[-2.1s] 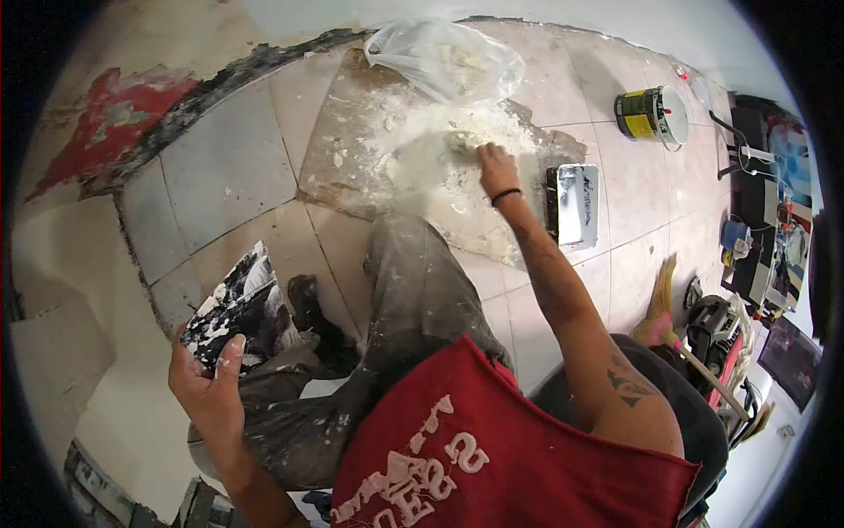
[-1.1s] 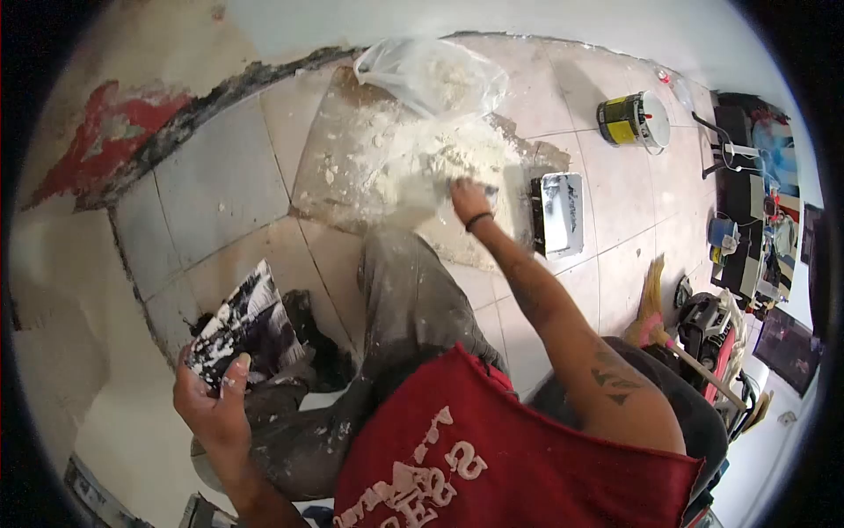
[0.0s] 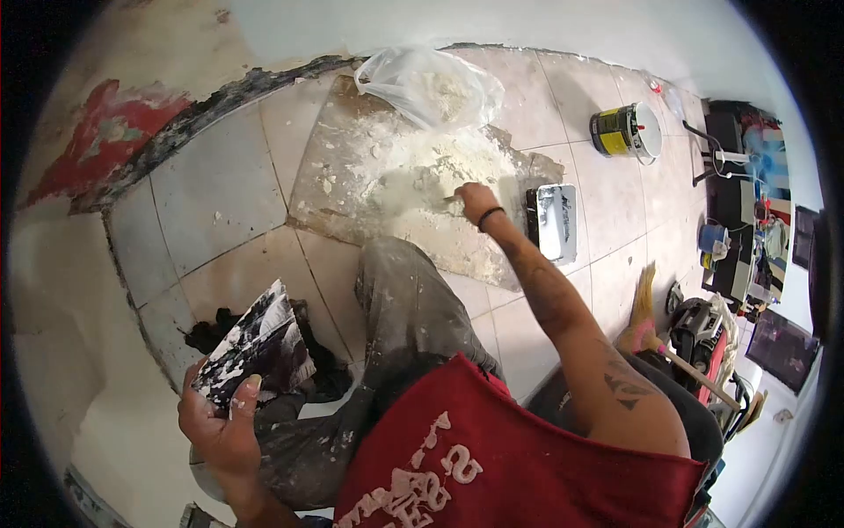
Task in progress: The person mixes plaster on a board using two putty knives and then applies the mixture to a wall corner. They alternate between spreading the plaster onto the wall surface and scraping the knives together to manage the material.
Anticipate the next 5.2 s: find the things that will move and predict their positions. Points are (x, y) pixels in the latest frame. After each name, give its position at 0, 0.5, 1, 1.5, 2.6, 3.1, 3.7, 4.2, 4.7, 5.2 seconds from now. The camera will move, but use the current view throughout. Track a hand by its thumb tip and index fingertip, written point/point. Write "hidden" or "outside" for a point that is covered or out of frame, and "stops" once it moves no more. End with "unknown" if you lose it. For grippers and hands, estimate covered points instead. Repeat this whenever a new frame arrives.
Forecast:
dark metal putty knife blade: (257, 350) (248, 354) (247, 347) (249, 351) (246, 351) (243, 353) (404, 240) (493, 198) (453, 193) (494, 208)
shiny metal putty knife blade: (455, 199) (455, 199) (456, 193) (457, 198) (457, 155) (468, 194) (476, 238) (498, 202) (522, 237) (514, 209)
left hand: (248, 378)/(220, 354) (238, 381)/(215, 359) (237, 377)/(210, 355) (235, 381)/(209, 359) (234, 381)/(205, 355) (233, 375)/(216, 351) (400, 234)/(390, 215) (488, 215)/(482, 196) (453, 191)/(440, 170) (488, 202)/(487, 195)
right hand: (467, 202)/(456, 199) (447, 208)/(441, 204) (445, 203)/(440, 201) (447, 209)/(438, 204) (474, 154)/(460, 152) (481, 200)/(470, 193) (485, 222)/(485, 220) (495, 215)/(498, 207) (522, 237)/(528, 230) (498, 227)/(499, 228)

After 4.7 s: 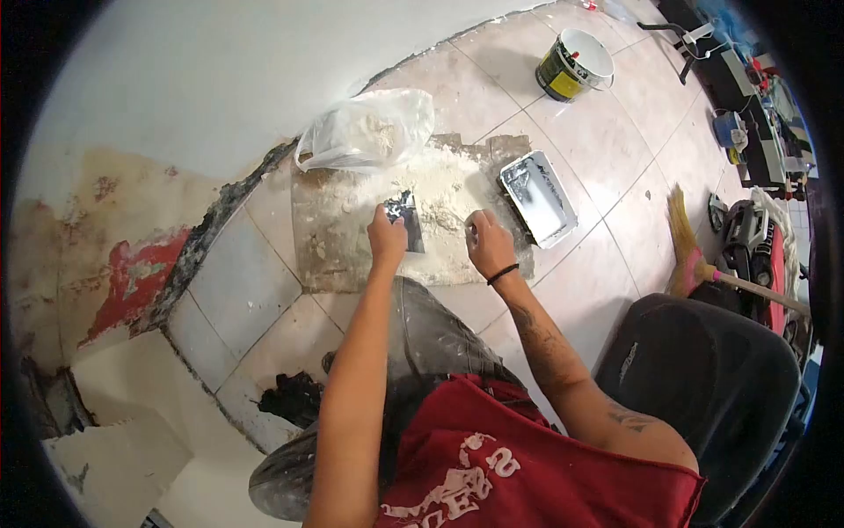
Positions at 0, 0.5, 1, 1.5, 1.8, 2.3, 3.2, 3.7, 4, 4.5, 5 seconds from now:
dark metal putty knife blade: (404, 220) (431, 220) (429, 224) (404, 226) (407, 230) (408, 242) (238, 338) (208, 363) (199, 353) (194, 363) (193, 358)
shiny metal putty knife blade: (472, 234) (457, 211) (445, 207) (425, 240) (445, 198) (439, 247) (423, 221) (414, 238) (406, 228) (383, 225) (386, 195)
left hand: (401, 219)/(384, 206) (422, 218)/(420, 211) (419, 214)/(420, 212) (398, 218)/(393, 213) (399, 230)/(396, 223) (389, 251)/(395, 245) (235, 360)/(225, 341) (196, 394)/(189, 379) (189, 390)/(184, 373) (171, 391)/(170, 372) (168, 392)/(168, 375)
right hand: (472, 233)/(474, 225) (449, 234)/(449, 234) (442, 234)/(443, 237) (446, 254)/(429, 243) (457, 205)/(449, 196) (463, 249)/(451, 243) (436, 228)/(429, 226) (432, 239)/(424, 239) (426, 228)/(417, 227) (388, 223)/(385, 227) (400, 192)/(390, 198)

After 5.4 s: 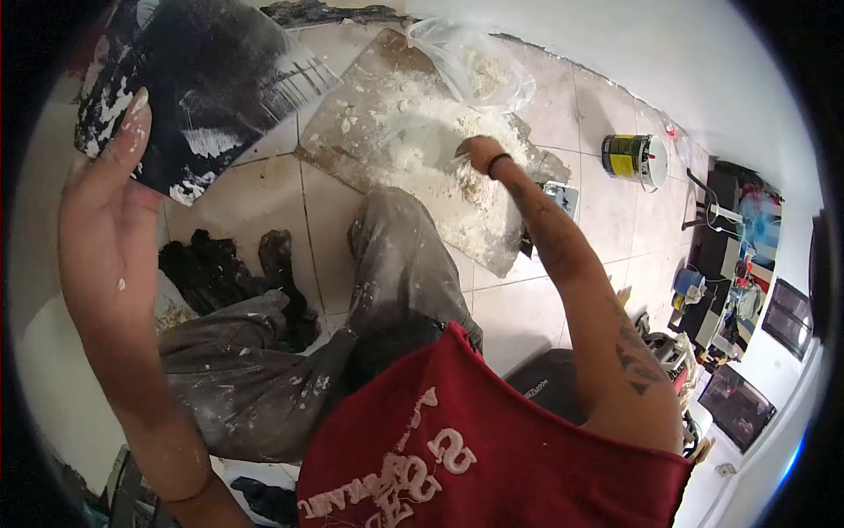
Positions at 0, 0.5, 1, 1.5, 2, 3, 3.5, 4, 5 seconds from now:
dark metal putty knife blade: (198, 90) (219, 91) (212, 89) (206, 87) (218, 82) (219, 99) (248, 126) (532, 193) (514, 202)
shiny metal putty knife blade: (462, 153) (463, 159) (475, 170) (468, 175) (472, 153) (471, 161) (514, 162) (661, 214) (609, 221)
right hand: (471, 154)/(458, 155) (472, 163)/(462, 157) (458, 178)/(460, 174) (465, 183)/(457, 181) (482, 157)/(471, 153) (463, 168)/(453, 164) (522, 155)/(516, 144) (673, 237)/(681, 219) (593, 252)/(628, 221)

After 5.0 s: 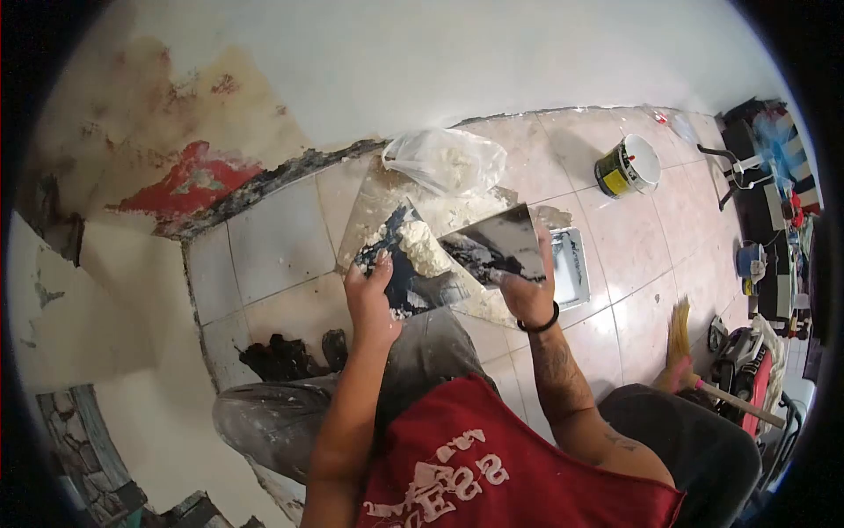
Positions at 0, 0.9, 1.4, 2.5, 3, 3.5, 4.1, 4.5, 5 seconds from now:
dark metal putty knife blade: (409, 264) (302, 312) (256, 350) (245, 465) (250, 468) (245, 462) (240, 461) (245, 472) (237, 466)
shiny metal putty knife blade: (498, 246) (399, 240) (285, 348) (78, 286) (50, 293) (61, 273) (69, 348) (54, 282) (58, 268)
left hand: (387, 260)/(385, 243) (276, 312)/(283, 298) (243, 356)/(250, 346) (232, 470)/(233, 459) (240, 475)/(237, 462) (235, 468)/(233, 457) (232, 470)/(231, 459) (237, 480)/(234, 467) (228, 475)/(227, 464)
right hand: (502, 275)/(512, 237) (418, 262)/(407, 214) (319, 354)/(274, 353) (84, 293)/(70, 259) (60, 309)/(46, 279) (65, 274)/(51, 246) (84, 359)/(59, 331) (63, 296)/(48, 268) (67, 284)/(55, 252)

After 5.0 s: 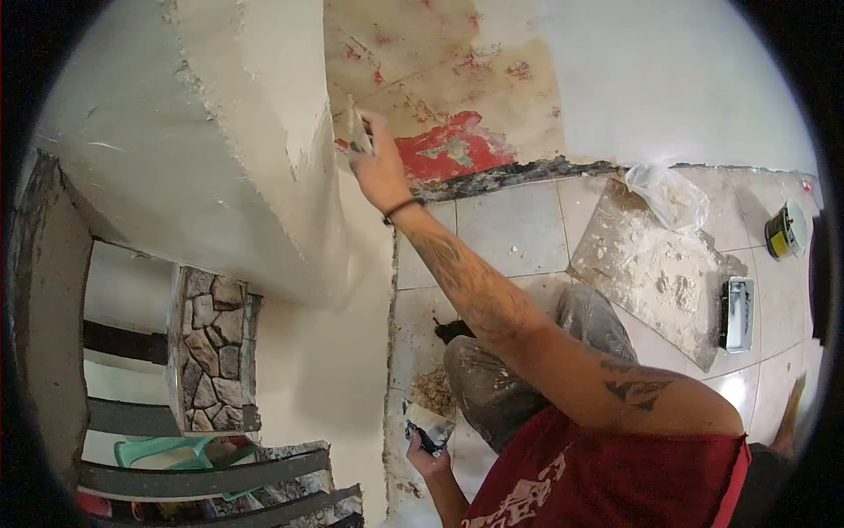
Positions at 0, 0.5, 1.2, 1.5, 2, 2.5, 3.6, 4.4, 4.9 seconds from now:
dark metal putty knife blade: (429, 426) (433, 421) (450, 400) (455, 396) (453, 392) (463, 385) (435, 315) (453, 305) (458, 311)
shiny metal putty knife blade: (357, 135) (375, 230) (345, 163) (335, 129) (340, 171) (385, 127) (484, 280) (547, 237) (566, 259)
left hand: (413, 432)/(415, 422) (418, 417)/(426, 412) (438, 403)/(444, 390) (442, 396)/(448, 383) (441, 394)/(446, 381) (445, 387)/(450, 377) (421, 322)/(415, 310) (437, 313)/(433, 304) (439, 315)/(439, 312)
right hand: (363, 158)/(361, 118) (378, 253)/(365, 203) (345, 146)/(341, 130) (333, 120)/(335, 89) (341, 151)/(337, 134) (392, 112)/(390, 81) (507, 298)/(473, 253) (568, 231)/(549, 219) (588, 270)/(568, 228)

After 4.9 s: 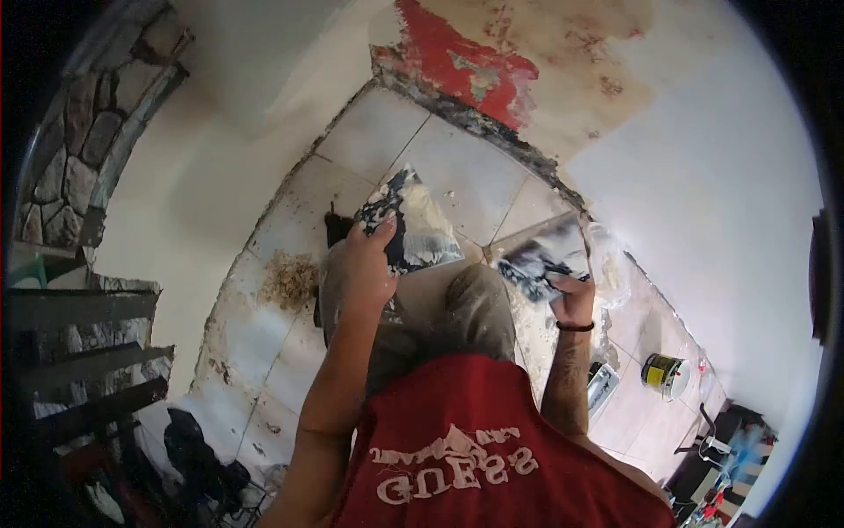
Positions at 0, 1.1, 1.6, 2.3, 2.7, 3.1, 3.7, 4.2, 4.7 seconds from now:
dark metal putty knife blade: (409, 224) (320, 300) (306, 318) (304, 327) (300, 332) (312, 319) (319, 296) (322, 312) (378, 232)
shiny metal putty knife blade: (545, 257) (434, 3) outside (440, 15) (402, 5) outside (509, 58) (530, 14) (480, 244)
left hand: (389, 216)/(384, 211) (304, 298)/(313, 291) (291, 319)/(294, 307) (288, 328)/(295, 320) (286, 333)/(290, 321) (295, 322)/(299, 308) (306, 300)/(313, 288) (305, 312)/(308, 297) (365, 236)/(361, 214)
right hand: (558, 283)/(567, 235) (417, 28)/outside (433, 14)/outside (429, 28)/(459, 5) (378, 31)/outside (454, 9)/outside (480, 100)/(543, 51) (532, 29)/outside (488, 282)/(498, 216)

